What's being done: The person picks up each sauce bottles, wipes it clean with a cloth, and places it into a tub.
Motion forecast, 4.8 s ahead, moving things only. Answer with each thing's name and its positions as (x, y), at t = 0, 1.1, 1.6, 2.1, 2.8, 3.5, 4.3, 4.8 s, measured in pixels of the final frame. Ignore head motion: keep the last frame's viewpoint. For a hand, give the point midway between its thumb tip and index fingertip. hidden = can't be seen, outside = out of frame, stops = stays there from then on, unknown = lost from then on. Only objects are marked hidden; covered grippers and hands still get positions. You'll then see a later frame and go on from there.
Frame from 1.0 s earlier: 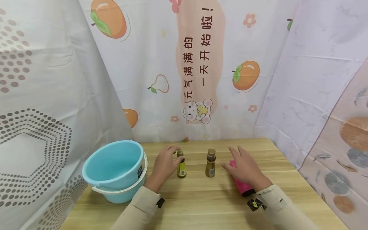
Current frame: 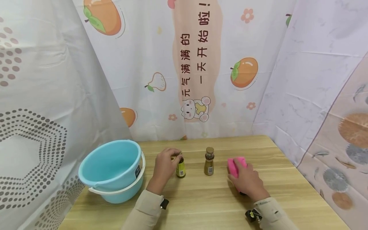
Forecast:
dark sauce bottle with yellow label: (181, 167) (189, 172) (193, 174) (195, 176) stops
pink cloth: (236, 169) (232, 171) (227, 171) (218, 172) (208, 174) (208, 179) (208, 180) (209, 175)
left hand: (180, 155) (189, 162) (193, 164) stops
right hand: (231, 168) (231, 172) (225, 169) (213, 168) (203, 170) (202, 176) (202, 178) (203, 172)

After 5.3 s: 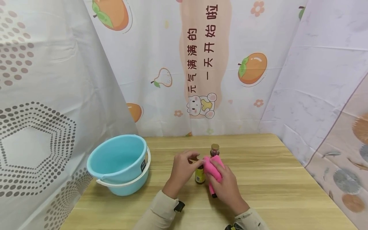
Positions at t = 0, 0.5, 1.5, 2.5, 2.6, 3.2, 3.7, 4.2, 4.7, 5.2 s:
right hand: (208, 168) (206, 172) (206, 175) (208, 169) (207, 170) (207, 175) (207, 177) (207, 174) (207, 169) (206, 171)

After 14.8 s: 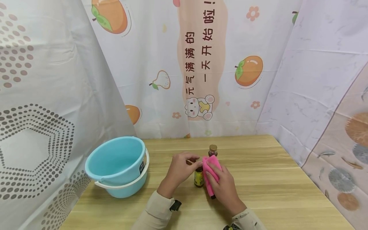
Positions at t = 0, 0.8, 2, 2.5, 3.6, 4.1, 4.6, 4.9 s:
right hand: (206, 170) (206, 175) (205, 174) (206, 170) (205, 177) (205, 179) (206, 175) (205, 171)

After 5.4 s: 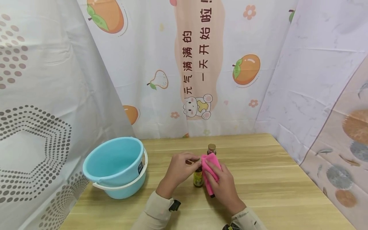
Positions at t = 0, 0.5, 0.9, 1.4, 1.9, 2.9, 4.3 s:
pink cloth: (210, 171) (209, 176) (209, 179) (209, 181) (209, 178) stops
right hand: (204, 169) (204, 172) (204, 177) (205, 179) (205, 175) (204, 171) (204, 174)

